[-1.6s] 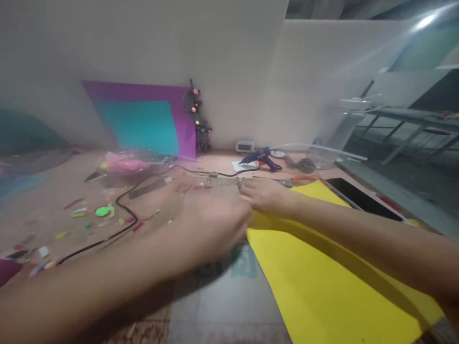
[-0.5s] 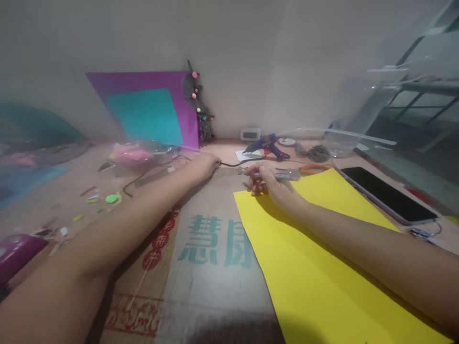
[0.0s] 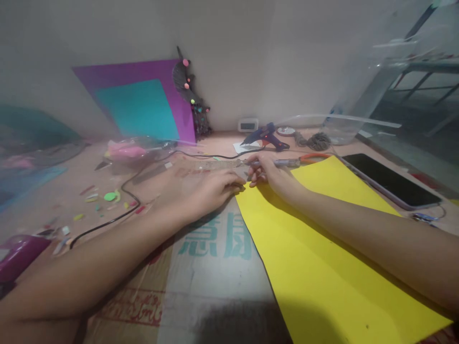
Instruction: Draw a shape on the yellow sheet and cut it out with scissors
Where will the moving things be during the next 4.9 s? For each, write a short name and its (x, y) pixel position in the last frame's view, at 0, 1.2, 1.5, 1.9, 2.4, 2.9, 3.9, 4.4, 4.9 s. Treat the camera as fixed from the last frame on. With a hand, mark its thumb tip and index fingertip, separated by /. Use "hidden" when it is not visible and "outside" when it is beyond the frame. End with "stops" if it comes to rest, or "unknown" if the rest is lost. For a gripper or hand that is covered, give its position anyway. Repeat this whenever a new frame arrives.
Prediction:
left hand: (238, 186)/(244, 186) (233, 187)/(237, 188) (228, 181)/(233, 180) (229, 189)/(233, 192) (227, 185)/(231, 186) (230, 185)/(235, 182) (224, 175)/(229, 170) (245, 202)/(249, 175) (244, 206)/(248, 182)
right hand: (254, 153)/(248, 162) (253, 155)/(248, 163) (254, 154)/(249, 163) (255, 153)/(248, 163) (254, 155)/(248, 164) (253, 155)/(248, 164) (254, 153)/(248, 164) (259, 149)/(251, 160) (262, 148)/(254, 158)

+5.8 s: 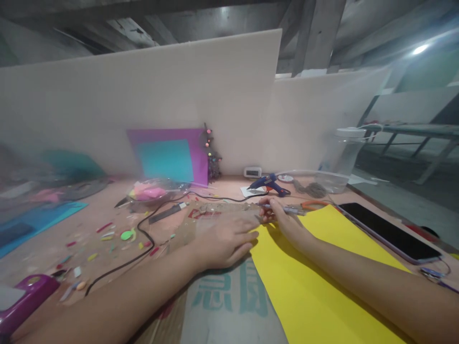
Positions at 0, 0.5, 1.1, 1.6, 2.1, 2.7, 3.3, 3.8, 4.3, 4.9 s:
lavender pen: (286, 209) (285, 209) (286, 211) (268, 216) (265, 218) (264, 218) (268, 218) (275, 212) (277, 218) (271, 229)
left hand: (251, 246)/(258, 236) (246, 235)/(241, 237) (269, 282)/(263, 270) (265, 283)/(266, 265) (267, 283)/(265, 266) (267, 283)/(265, 266) (266, 282)/(263, 267) (242, 249)/(242, 252) unknown
right hand: (268, 198)/(261, 204) (267, 199)/(261, 205) (257, 213)/(253, 210) (250, 224)/(253, 226) (247, 226)/(250, 229) (247, 226)/(250, 229) (250, 226)/(253, 229) (253, 215)/(256, 220) (255, 208)/(250, 209) (254, 223)/(253, 221)

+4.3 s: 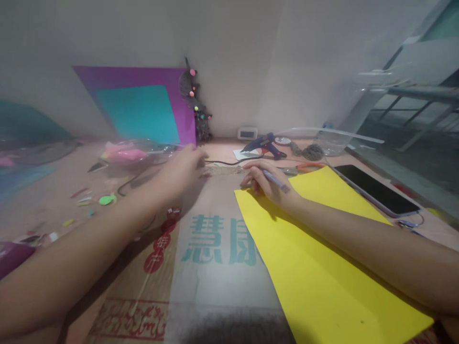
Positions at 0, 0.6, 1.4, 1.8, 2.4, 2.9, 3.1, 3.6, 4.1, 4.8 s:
lavender pen: (273, 179) (266, 190) (253, 196) (251, 196) (256, 191) (256, 195) (270, 169) (267, 177) (264, 179) (268, 176)
small gray craft piece: hidden (245, 183) (236, 193) (234, 193) (238, 184) (240, 182) hidden hidden hidden hidden
right hand: (250, 168)/(244, 171) (248, 184)/(246, 183) (244, 193)/(239, 192) (242, 193)/(237, 194) (241, 184)/(238, 183) (241, 189)/(248, 187) (251, 167)/(257, 174) (249, 171)/(246, 173) (249, 172)/(244, 171) (245, 182)/(247, 183)

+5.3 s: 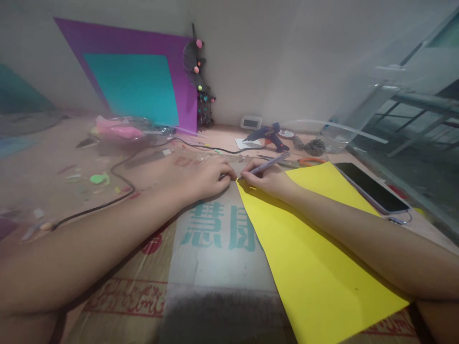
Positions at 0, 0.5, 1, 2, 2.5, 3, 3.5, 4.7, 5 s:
lavender pen: (264, 166) (263, 167) (264, 165) (266, 166) (279, 160) (269, 181) (257, 185) (258, 186) (263, 187)
left hand: (228, 177)/(235, 180) (228, 177)/(235, 180) (228, 177)/(236, 180) (228, 177)/(236, 180) (222, 165)/(220, 159) (247, 186)/(248, 170) (258, 221)/(254, 204) (256, 220)/(254, 207) (254, 220)/(254, 208)
right hand: (243, 174)/(245, 177) (241, 176)/(243, 178) (241, 175)/(244, 179) (247, 174)/(250, 177) (253, 157)/(250, 163) (245, 174)/(244, 171) (243, 181)/(238, 183) (246, 184)/(240, 184) (247, 185)/(242, 186)

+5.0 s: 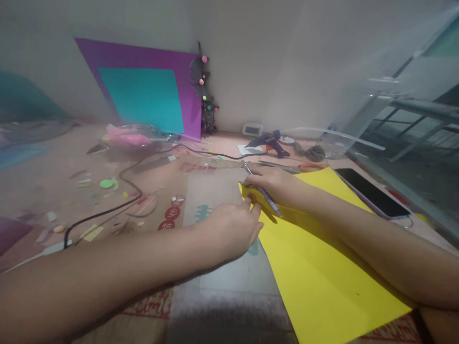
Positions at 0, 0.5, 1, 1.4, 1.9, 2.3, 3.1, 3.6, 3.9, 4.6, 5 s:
lavender pen: (264, 192) (260, 181) (269, 174) (270, 174) (280, 178) (286, 166) (296, 155) (289, 165) (285, 170) (277, 171) (275, 173)
yellow sheet: (321, 249) (321, 249) (321, 249) (321, 249) (328, 254) (330, 254) (322, 256) stops
left hand: (256, 224)/(256, 212) (260, 218)/(255, 210) (251, 210)/(249, 186) (245, 201)/(245, 193) (260, 227)/(264, 219) (259, 226)/(266, 217) (319, 249)/(317, 219) (270, 220)/(267, 220) (264, 230)/(259, 223) (258, 225)/(256, 210) (259, 225)/(255, 211)
right hand: (249, 190)/(244, 191) (247, 172)/(245, 169) (254, 163)/(254, 164) (256, 164)/(257, 165) (262, 171)/(266, 176) (256, 161)/(253, 172) (269, 152)/(263, 161) (265, 159)/(261, 166) (257, 171)/(254, 173) (247, 173)/(260, 179) (244, 177)/(257, 180)

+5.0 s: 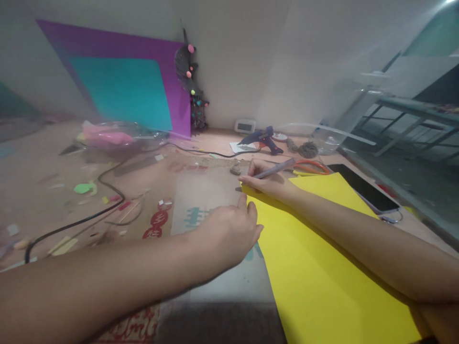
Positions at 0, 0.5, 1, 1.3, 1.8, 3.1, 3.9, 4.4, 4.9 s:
lavender pen: (270, 171) (270, 172) (270, 171) (271, 171) (274, 168) (267, 178) (263, 198) (255, 189) (313, 179)
small gray craft piece: (235, 170) (235, 170) (235, 170) (235, 170) (235, 170) (244, 167) (241, 188) (237, 175) (230, 170)
left hand: (254, 226)/(250, 211) (254, 227)/(250, 211) (253, 226)/(250, 208) (254, 227)/(251, 209) (253, 227)/(250, 209) (256, 226)/(257, 213) (255, 226)/(257, 212) (256, 226)/(257, 214) (243, 202)/(251, 205)
right hand: (238, 176)/(251, 179) (237, 178)/(251, 179) (238, 176)/(253, 179) (242, 174)/(256, 178) (247, 175)/(259, 177) (245, 173)/(243, 167) (249, 187)/(243, 190) (242, 173)/(237, 171) (267, 191)/(275, 184)

